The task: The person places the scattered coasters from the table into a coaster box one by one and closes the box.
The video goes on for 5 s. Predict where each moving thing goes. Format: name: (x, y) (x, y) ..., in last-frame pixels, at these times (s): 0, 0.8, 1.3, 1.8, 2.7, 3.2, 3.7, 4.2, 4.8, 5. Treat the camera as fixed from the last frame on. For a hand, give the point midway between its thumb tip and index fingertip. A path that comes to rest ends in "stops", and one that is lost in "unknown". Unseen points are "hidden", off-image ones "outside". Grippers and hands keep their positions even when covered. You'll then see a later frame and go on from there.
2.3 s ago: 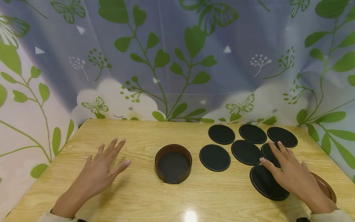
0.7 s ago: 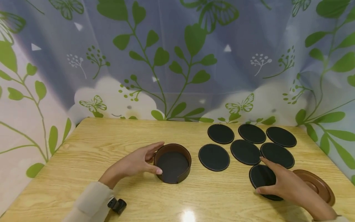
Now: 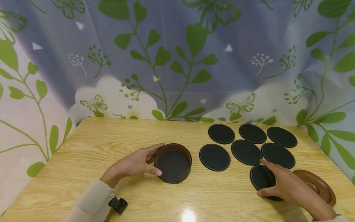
round black coaster: (268, 183) (267, 182) (267, 179) (246, 168) (185, 157) (172, 160) stops
right hand: (254, 170) (253, 170) (253, 168) (235, 160) (178, 152) (165, 155) (163, 155) stops

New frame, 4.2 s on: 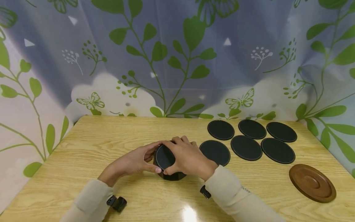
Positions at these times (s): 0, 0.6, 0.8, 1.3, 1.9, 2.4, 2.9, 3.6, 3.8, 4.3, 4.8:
right hand: (162, 154) (163, 154) (163, 155) (165, 154) (183, 148) (196, 147) (202, 147) (203, 149) (203, 149) (203, 149) (201, 146)

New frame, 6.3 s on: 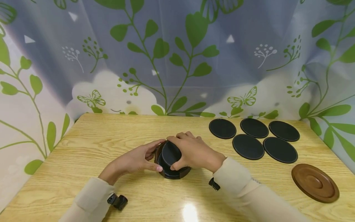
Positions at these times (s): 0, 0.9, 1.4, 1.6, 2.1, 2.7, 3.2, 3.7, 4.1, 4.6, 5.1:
round black coaster: (176, 154) (171, 157) (171, 158) (171, 158) (172, 159) stops
right hand: (169, 150) (163, 152) (163, 153) (163, 153) (164, 153) (169, 149) (194, 138) (228, 135) (247, 134) (262, 140) (264, 143)

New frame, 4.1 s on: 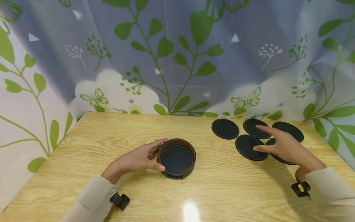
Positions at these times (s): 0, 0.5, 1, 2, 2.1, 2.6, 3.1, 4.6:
round black coaster: (282, 151) (282, 151) (283, 151) (284, 151) (284, 150) (269, 143) (242, 142) (176, 155)
right hand: (250, 135) (265, 141) (268, 144) (270, 144) (270, 143) (256, 138) (230, 138) (168, 151)

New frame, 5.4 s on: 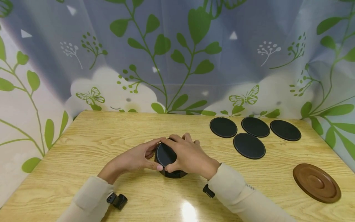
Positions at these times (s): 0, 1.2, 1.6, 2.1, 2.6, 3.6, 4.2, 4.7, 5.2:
right hand: (163, 151) (168, 152) (170, 151) (180, 147) (215, 137) (272, 120) (277, 122) (277, 123) (274, 123)

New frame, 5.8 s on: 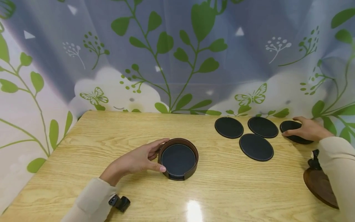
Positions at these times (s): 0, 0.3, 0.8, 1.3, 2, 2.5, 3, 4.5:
round black coaster: (296, 132) (298, 130) (294, 128) (274, 125) (229, 135) (200, 145) (182, 153) (176, 159)
right hand: (283, 125) (284, 124) (282, 122) (261, 122) (219, 133) (192, 144) (175, 152) (169, 156)

